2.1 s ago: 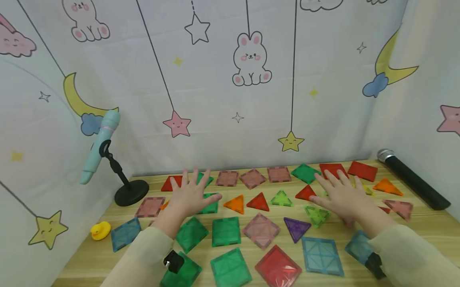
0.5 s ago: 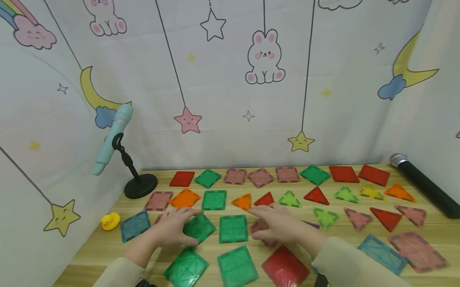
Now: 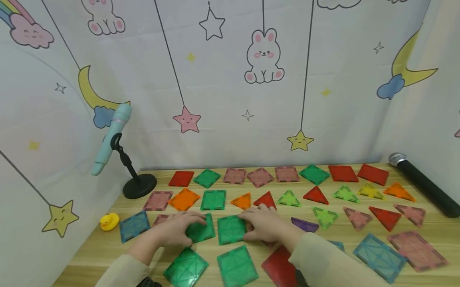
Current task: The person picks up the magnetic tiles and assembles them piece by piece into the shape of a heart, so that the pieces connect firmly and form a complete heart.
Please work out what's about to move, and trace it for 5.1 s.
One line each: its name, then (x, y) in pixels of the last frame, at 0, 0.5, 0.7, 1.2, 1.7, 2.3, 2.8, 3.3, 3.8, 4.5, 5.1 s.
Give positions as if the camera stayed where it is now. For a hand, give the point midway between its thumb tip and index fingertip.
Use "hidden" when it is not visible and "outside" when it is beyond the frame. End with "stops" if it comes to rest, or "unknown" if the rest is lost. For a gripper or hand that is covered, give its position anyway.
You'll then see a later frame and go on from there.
green square tile: (201, 228) (201, 229) (202, 229) (202, 229) (202, 229) (203, 231) (200, 242) (201, 247) stops
green square tile: (232, 230) (228, 231) (228, 230) (228, 230) (228, 230) (229, 233) (228, 244) (230, 249) stops
green square tile: (186, 268) (186, 268) (186, 267) (192, 264) (192, 264) (195, 261) (193, 273) stops
green square tile: (237, 266) (237, 266) (237, 266) (230, 268) (228, 271) (226, 264) (225, 274) (227, 278) stops
pink square tile: (269, 227) (269, 227) (269, 227) (269, 227) (269, 227) (269, 227) (269, 227) (265, 228) (263, 229) (262, 220) (233, 224)
left hand: (196, 231) (198, 235) (190, 244) (193, 243) (196, 242) (199, 245) (201, 250) (201, 255) (206, 236) (206, 232) (226, 216)
right hand: (235, 225) (232, 230) (235, 249) (233, 267) (228, 270) (231, 249) (238, 254) (261, 227) (256, 223) (257, 211) (236, 217)

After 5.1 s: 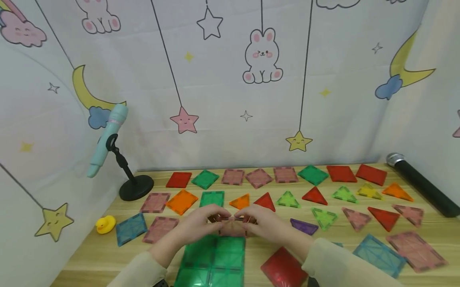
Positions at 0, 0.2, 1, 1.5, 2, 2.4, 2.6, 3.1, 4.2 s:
pink square tile: (416, 251) (416, 251) (416, 251) (417, 250) (365, 237) (317, 225) (273, 234) (242, 242) (242, 242)
pink square tile: (160, 229) (160, 229) (160, 229) (160, 229) (160, 229) (160, 229) (160, 229) (160, 229) (174, 234)
left hand: (225, 218) (223, 219) (220, 220) (220, 218) (218, 219) (220, 218) (219, 219) (220, 218) (180, 233)
right hand: (235, 219) (248, 211) (372, 219) (398, 235) unknown

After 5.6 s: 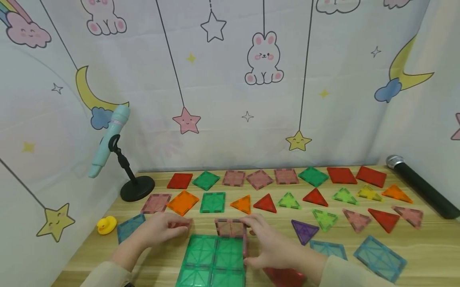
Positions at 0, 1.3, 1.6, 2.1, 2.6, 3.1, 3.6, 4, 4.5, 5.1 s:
pink square tile: (183, 226) (202, 226) (201, 226) (201, 226) (201, 226) (201, 226) (201, 226) (201, 226) (204, 227) (197, 223)
pink square tile: (156, 203) (156, 203) (158, 202) (157, 211) (155, 216) (167, 225) (183, 238) (181, 239) (183, 242) (183, 243)
blue square tile: (129, 227) (129, 227) (139, 233) (133, 244) (127, 249) (122, 246) (117, 241) stops
left hand: (187, 224) (187, 206) (164, 203) (158, 214) (157, 217) (169, 228) (183, 220) (184, 223) stops
right hand: (237, 236) (237, 236) (237, 236) (237, 236) (237, 236) (237, 236) (237, 235) (238, 234) (242, 232) (262, 211)

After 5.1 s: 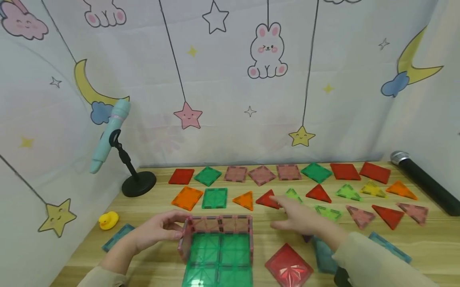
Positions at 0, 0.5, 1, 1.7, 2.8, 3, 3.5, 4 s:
pink square tile: (262, 175) (260, 175) (260, 175) (259, 179) (233, 220) (210, 228) (177, 255) (178, 270)
left hand: (186, 221) (186, 221) (186, 221) (185, 222) (225, 208) (208, 211) (178, 239) (180, 263)
right hand: (265, 207) (260, 176) (257, 183) (257, 180) (238, 219) (244, 209) (255, 199) (260, 197)

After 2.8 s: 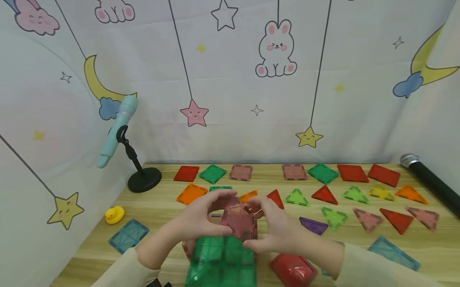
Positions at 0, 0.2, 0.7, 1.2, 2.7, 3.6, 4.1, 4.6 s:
pink square tile: (237, 219) (214, 227) (182, 252) (183, 266) (179, 268) stops
pink square tile: (294, 171) (294, 171) (294, 171) (294, 171) (281, 176) (278, 178) (274, 179) (242, 215)
left hand: (230, 208) (212, 209) (183, 236) (185, 259) (190, 221) (189, 220) (193, 211) (220, 207)
right hand: (242, 218) (249, 209) (259, 199) (264, 197) (278, 179) (281, 182) (277, 177) (251, 209)

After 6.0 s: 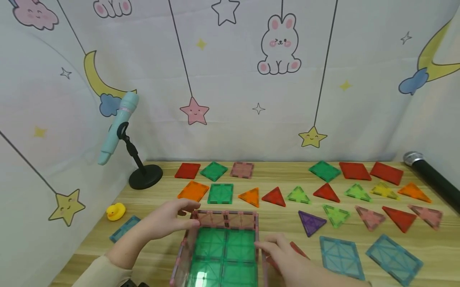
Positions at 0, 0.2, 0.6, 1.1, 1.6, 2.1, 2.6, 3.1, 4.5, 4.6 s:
pink square tile: (242, 170) (242, 170) (242, 170) (242, 170) (242, 170) (242, 170) (242, 176) (246, 194) (248, 194) (252, 200)
orange triangle tile: (251, 197) (251, 197) (251, 197) (251, 197) (256, 186) (260, 183) (265, 179) stops
red triangle tile: (275, 197) (275, 197) (275, 197) (275, 197) (285, 183) stops
green square tile: (221, 194) (221, 194) (221, 194) (221, 194) (221, 194) (221, 194) (221, 194) (214, 197) (210, 196) (210, 197)
left hand: (198, 212) (196, 215) (195, 215) (196, 215) (196, 214) (196, 215) (195, 215) (196, 215) (190, 194) (190, 193)

